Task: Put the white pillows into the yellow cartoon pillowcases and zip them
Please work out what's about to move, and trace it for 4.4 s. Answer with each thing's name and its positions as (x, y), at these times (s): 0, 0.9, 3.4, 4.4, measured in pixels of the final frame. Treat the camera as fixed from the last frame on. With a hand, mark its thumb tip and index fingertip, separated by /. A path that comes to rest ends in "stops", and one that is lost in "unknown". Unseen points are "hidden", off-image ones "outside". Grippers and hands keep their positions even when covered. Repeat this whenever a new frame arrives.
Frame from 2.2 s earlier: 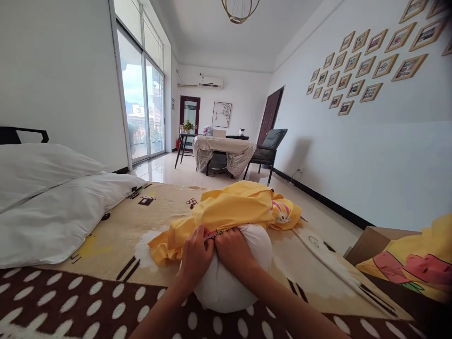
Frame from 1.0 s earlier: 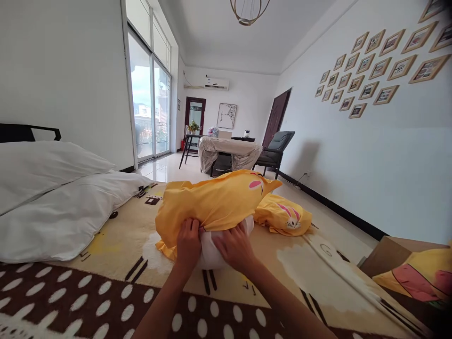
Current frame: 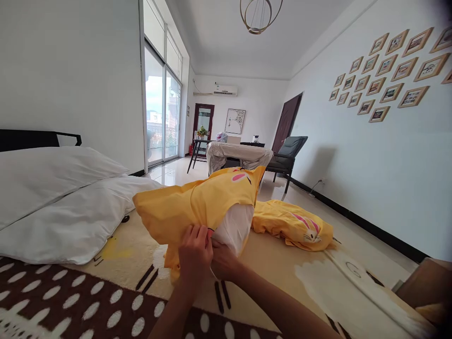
white pillow: (233, 231) (221, 244) outside outside
yellow cartoon pillowcase: (205, 205) (212, 198) (295, 338) (271, 264)
left hand: (205, 231)/(209, 240) (181, 229)/(181, 245) (195, 270)/(193, 253) unknown
right hand: (203, 254)/(199, 253) (268, 187)/(265, 184) (429, 301)/(411, 303) (381, 213)/(382, 222)

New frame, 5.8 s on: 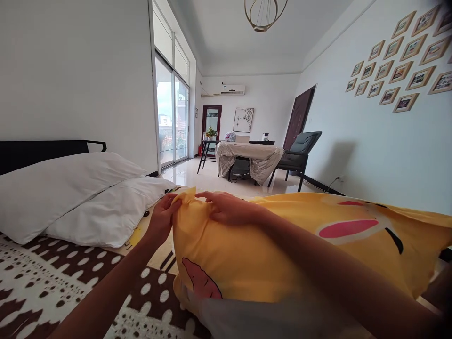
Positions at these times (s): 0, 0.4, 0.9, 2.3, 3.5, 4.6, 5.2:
white pillow: (261, 318) (260, 318) (230, 320) (241, 309) (237, 305) (245, 301) (249, 304)
yellow cartoon pillowcase: (297, 256) (301, 259) (291, 264) (289, 258) (287, 256) (290, 249) (293, 248)
left hand: (184, 201)/(181, 201) (189, 191)/(185, 190) (170, 205)/(168, 202) (195, 222)/(197, 214) (196, 210)/(193, 214) (189, 206)/(191, 201) (183, 199)/(184, 202)
right hand: (212, 214)/(193, 197) (206, 212)/(206, 202) (190, 207)/(188, 208) (191, 179)/(200, 192) (181, 188)/(181, 198) (189, 196)/(189, 195) (211, 208)/(204, 206)

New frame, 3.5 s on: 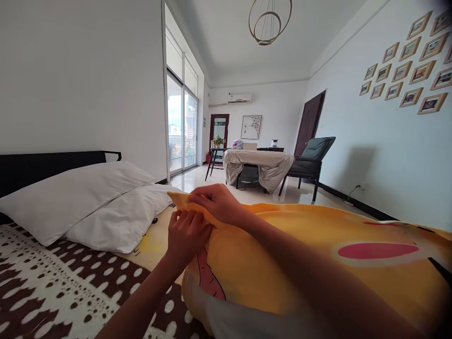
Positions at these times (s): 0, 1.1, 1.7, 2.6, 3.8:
white pillow: (247, 322) (256, 319) (261, 322) (258, 323) (253, 303)
yellow cartoon pillowcase: (300, 271) (303, 264) (307, 264) (310, 258) (303, 249)
left hand: (205, 219)/(201, 222) (197, 214)/(200, 210) (192, 207)/(193, 210) (205, 230)/(208, 224) (209, 214)/(202, 207)
right hand: (190, 197)/(190, 207) (198, 205)/(198, 204) (220, 217)/(212, 215) (207, 202)/(218, 213) (207, 206)/(214, 217)

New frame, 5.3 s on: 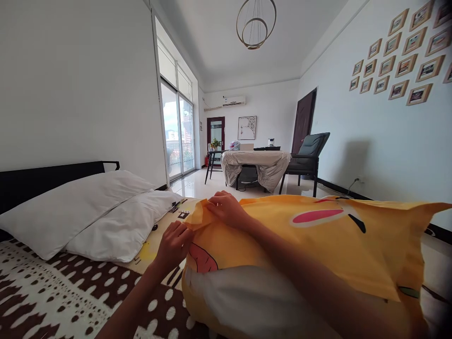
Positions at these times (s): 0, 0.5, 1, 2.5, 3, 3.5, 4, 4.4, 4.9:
white pillow: (251, 299) (254, 310) (255, 316) (250, 311) (251, 313) (253, 317) (251, 322) (259, 326) (253, 325)
yellow cartoon pillowcase: (297, 240) (303, 246) (303, 250) (299, 250) (302, 250) (305, 250) (304, 252) (310, 258) (311, 260)
left hand: (192, 233)/(191, 242) (188, 226)/(187, 239) (193, 225)/(196, 219) (190, 218)/(192, 222) (195, 225)/(200, 229) (205, 238)/(213, 239) (202, 225)/(193, 216) (194, 223)/(198, 217) (197, 221)/(196, 221)
right hand: (208, 205)/(211, 211) (218, 216)/(212, 217) (204, 214)/(213, 219) (203, 214)/(194, 208) (203, 213)/(203, 211) (208, 221)/(205, 216) (211, 218)/(204, 214) (208, 218)/(204, 221) (205, 215)/(197, 216)

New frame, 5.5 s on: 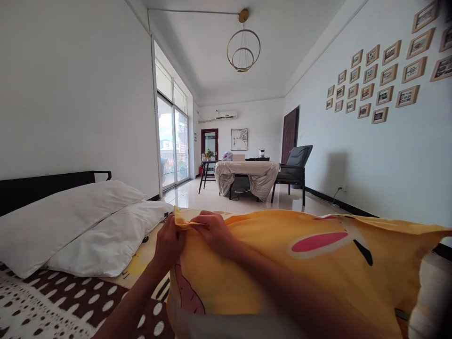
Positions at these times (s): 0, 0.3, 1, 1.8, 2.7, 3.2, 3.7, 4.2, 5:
white pillow: (237, 327) (235, 326) (240, 329) (243, 329) (231, 319) (229, 320) (226, 320) (228, 323) (230, 325)
yellow cartoon pillowcase: (290, 264) (287, 263) (291, 263) (291, 263) (284, 257) stops
left hand: (182, 226)/(182, 226) (192, 242)/(188, 220) (187, 237)/(189, 232) (185, 238)/(183, 240) (186, 236)/(185, 227) (186, 234)/(184, 231) (164, 217)/(167, 215) (171, 233)/(170, 228) (188, 235)/(180, 242)
right hand: (192, 225)/(187, 232) (193, 218)/(191, 224) (193, 221)/(191, 226) (199, 228)/(197, 228) (191, 233)/(192, 231) (196, 233)/(194, 233) (195, 236)/(196, 239) (198, 238)/(196, 243) (199, 241)/(199, 247)

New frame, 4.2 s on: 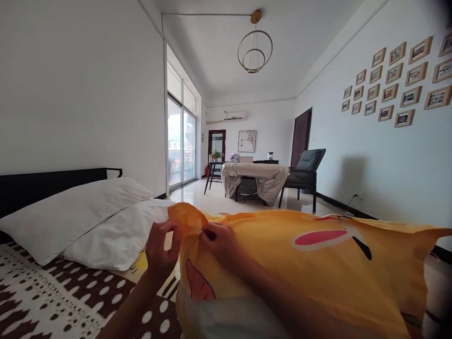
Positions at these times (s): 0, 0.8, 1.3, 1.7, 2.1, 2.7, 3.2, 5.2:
white pillow: (233, 318) (234, 321) (236, 322) (236, 322) (243, 325) (240, 332) (235, 332) (272, 326)
yellow cartoon pillowcase: (291, 260) (291, 260) (292, 260) (291, 259) (295, 262) (295, 270) (298, 271) (276, 258)
left hand: (179, 227)/(179, 223) (196, 231)/(188, 238) (194, 227)/(189, 234) (183, 218)/(180, 224) (190, 228)/(187, 236) (184, 228)/(178, 217) (191, 223)/(183, 235) (202, 219)/(196, 217)
right hand: (205, 234)/(203, 240) (206, 238)/(206, 244) (199, 235)/(195, 233) (200, 242)/(187, 221) (203, 235)/(200, 234) (200, 226)/(202, 222) (198, 226)/(197, 224) (399, 229)/(388, 228)

